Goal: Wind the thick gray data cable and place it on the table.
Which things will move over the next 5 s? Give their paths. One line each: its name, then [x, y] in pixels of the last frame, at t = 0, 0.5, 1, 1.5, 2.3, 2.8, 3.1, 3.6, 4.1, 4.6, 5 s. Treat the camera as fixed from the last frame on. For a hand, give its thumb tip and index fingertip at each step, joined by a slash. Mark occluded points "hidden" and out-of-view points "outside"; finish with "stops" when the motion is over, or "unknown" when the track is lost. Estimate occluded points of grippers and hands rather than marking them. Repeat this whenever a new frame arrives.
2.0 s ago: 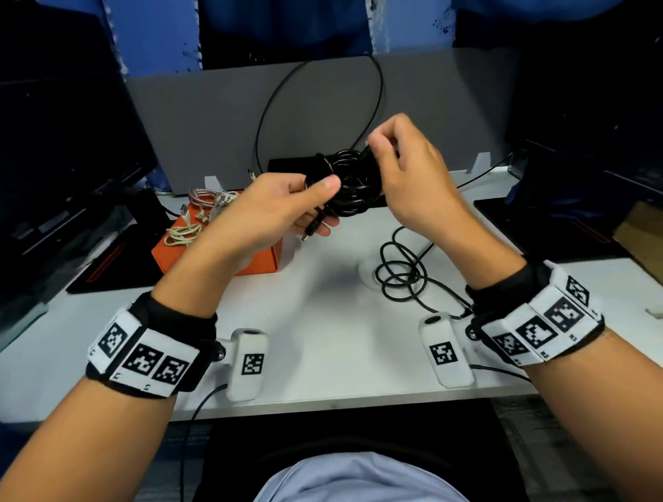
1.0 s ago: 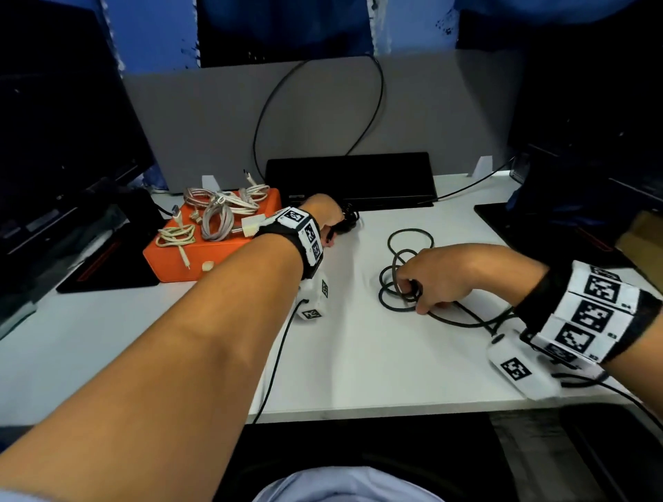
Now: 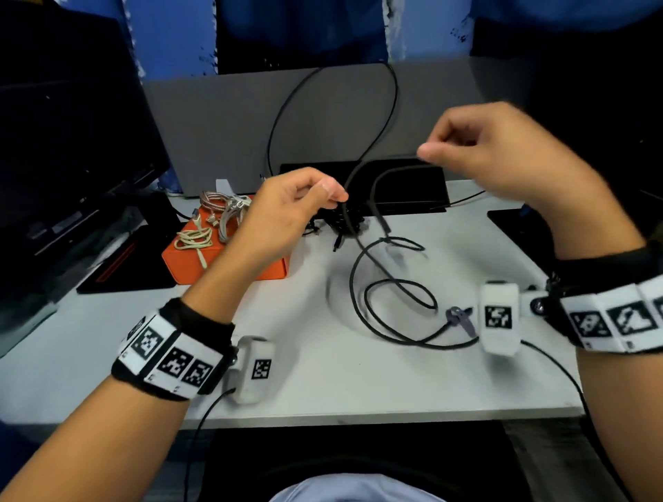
thick gray cable with purple strap: [385, 267] [395, 286] [438, 292] [360, 281] [300, 298] [308, 228] [351, 232] [335, 201] [356, 211] [304, 262] [287, 305]
left hand: [329, 187]/[340, 194] [313, 173]/[312, 160] [391, 208]/[411, 221] [336, 159]/[335, 193] [342, 154]/[337, 206] [307, 135]/[300, 178] [312, 122]/[277, 204] [296, 117]/[285, 198] [329, 140]/[344, 201] [291, 129]/[301, 152] [340, 156]/[338, 199]
right hand: [419, 149]/[433, 160] [386, 168]/[386, 193] [442, 88]/[432, 92] [511, 49]/[482, 52] [340, 161]/[350, 184] [404, 141]/[407, 162] [388, 161]/[385, 169] [315, 213]/[305, 187] [353, 170]/[361, 183] [405, 129]/[403, 130] [363, 154]/[351, 99]

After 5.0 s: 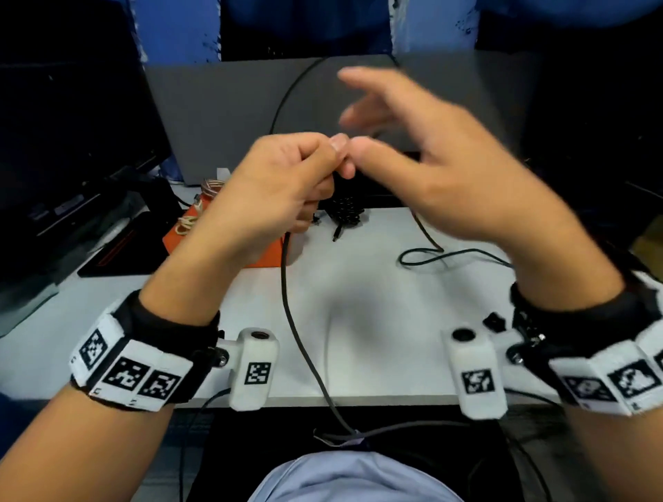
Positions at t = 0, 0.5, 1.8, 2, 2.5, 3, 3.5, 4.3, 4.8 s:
thick gray cable with purple strap: [286, 279] [406, 91] [426, 260] [418, 259] [392, 297] [421, 277] [409, 261] [312, 248] [337, 175]
left hand: [341, 141]/[338, 183] [296, 118]/[289, 160] [340, 143]/[353, 187] [304, 124]/[341, 134] [340, 179]/[348, 207] [332, 156]/[358, 175] [330, 137]/[380, 151] [260, 95]/[312, 91] [323, 177]/[312, 236]
right hand: [364, 138]/[353, 84] [574, 39]/[553, 73] [378, 120]/[372, 137] [359, 159]/[338, 142] [341, 185]/[344, 191] [358, 129]/[363, 171] [360, 115]/[353, 165] [309, 255]/[306, 254] [329, 173]/[340, 160]

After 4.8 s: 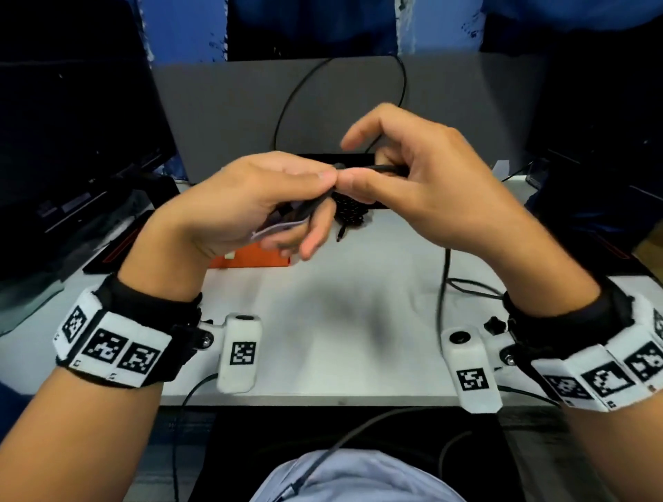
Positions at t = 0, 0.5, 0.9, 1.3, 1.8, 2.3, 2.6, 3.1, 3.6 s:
thick gray cable with purple strap: [347, 176] [349, 205] [367, 188] [285, 168] [333, 173] [357, 171] [359, 168] [309, 174] [352, 174]
left hand: [333, 177]/[321, 236] [351, 164]/[354, 206] [340, 127]/[387, 155] [269, 93]/[306, 67] [336, 157]/[377, 187] [332, 119]/[367, 155] [336, 121]/[360, 154] [314, 144]/[323, 142] [340, 152]/[364, 191]
right hand: [339, 174]/[350, 161] [353, 137]/[363, 184] [372, 112]/[374, 156] [321, 251]/[317, 257] [377, 123]/[366, 126] [375, 115]/[364, 171] [395, 88]/[386, 140] [326, 225]/[329, 242] [354, 124]/[345, 189]

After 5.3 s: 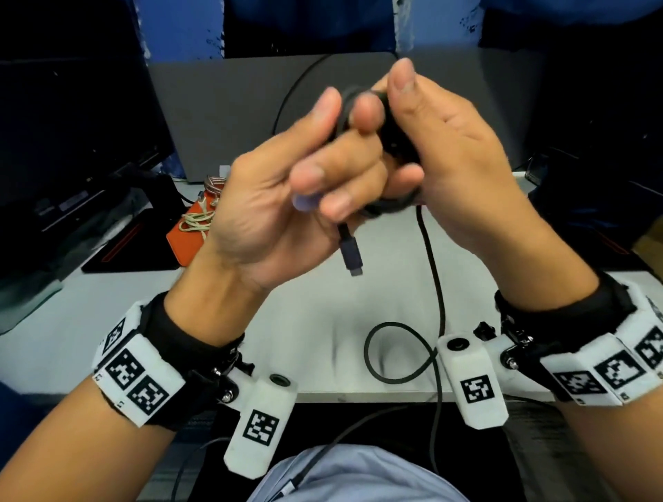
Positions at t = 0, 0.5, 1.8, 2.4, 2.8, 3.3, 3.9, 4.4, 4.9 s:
thick gray cable with purple strap: [383, 155] [293, 136] [372, 154] [282, 99] [338, 195] [218, 93] [282, 115] [355, 175] [351, 171]
left hand: [343, 108]/[393, 137] [307, 114]/[329, 117] [338, 80]/[379, 111] [311, 99]/[334, 94] [351, 186]/[319, 242] [253, 96]/[242, 142] [320, 113]/[309, 161] [335, 103]/[340, 154] [342, 97]/[348, 176]
right hand: [390, 84]/[362, 140] [329, 241]/[332, 251] [374, 79]/[361, 142] [314, 308]/[305, 307] [364, 247]/[363, 275] [444, 134]/[440, 171] [357, 121]/[341, 95] [367, 99]/[349, 148] [369, 91]/[375, 150]

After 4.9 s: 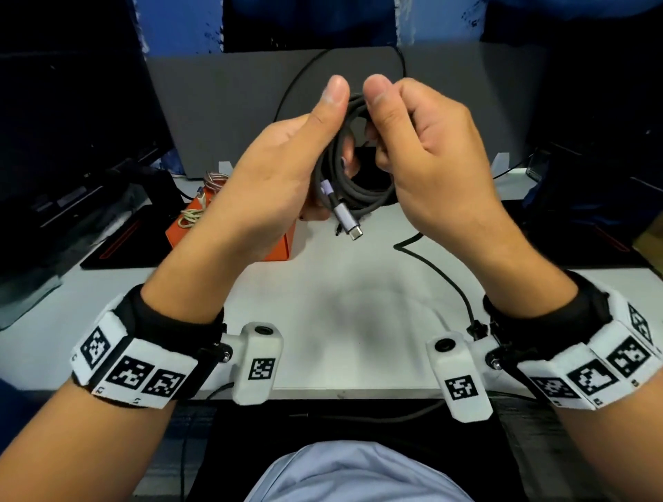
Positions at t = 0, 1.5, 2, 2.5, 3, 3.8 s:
thick gray cable with purple strap: [352, 166] [357, 161] [338, 200] [360, 172] [369, 170] [295, 112]
left hand: [343, 90]/[349, 171] [308, 122]/[300, 150] [342, 105]/[347, 190] [338, 96]/[345, 149] [336, 105]/[339, 174] [262, 64]/[286, 95]
right hand: [371, 84]/[376, 144] [373, 89]/[385, 147] [341, 126]/[356, 167] [361, 101]/[366, 117] [369, 86]/[350, 131] [318, 205]/[328, 232]

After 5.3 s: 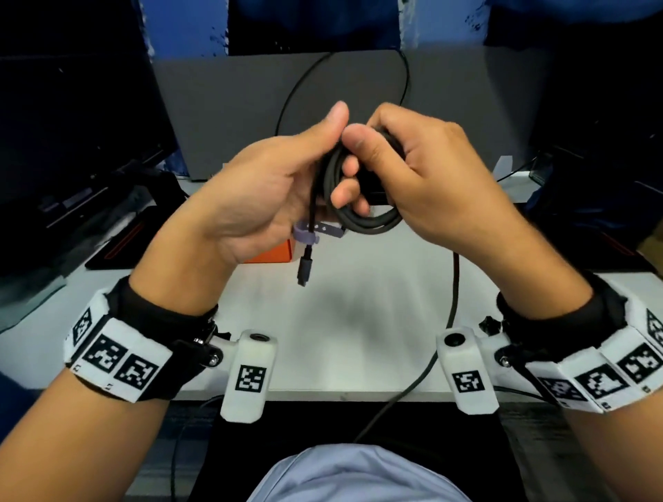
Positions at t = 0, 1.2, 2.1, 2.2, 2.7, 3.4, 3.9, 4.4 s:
thick gray cable with purple strap: [359, 186] [311, 112] [355, 177] [359, 154] [283, 119] [330, 186] [361, 143] [368, 139]
left hand: [337, 109]/[348, 174] [334, 122]/[336, 157] [335, 107]/[341, 165] [333, 95]/[353, 141] [254, 53]/[306, 66] [353, 116]/[343, 200] [312, 76]/[342, 132] [339, 96]/[367, 154]
right hand: [349, 127]/[367, 167] [323, 224]/[336, 246] [376, 92]/[364, 165] [392, 79]/[387, 164] [317, 212]/[331, 232] [341, 143]/[383, 162] [359, 99]/[357, 147] [369, 101]/[367, 130]

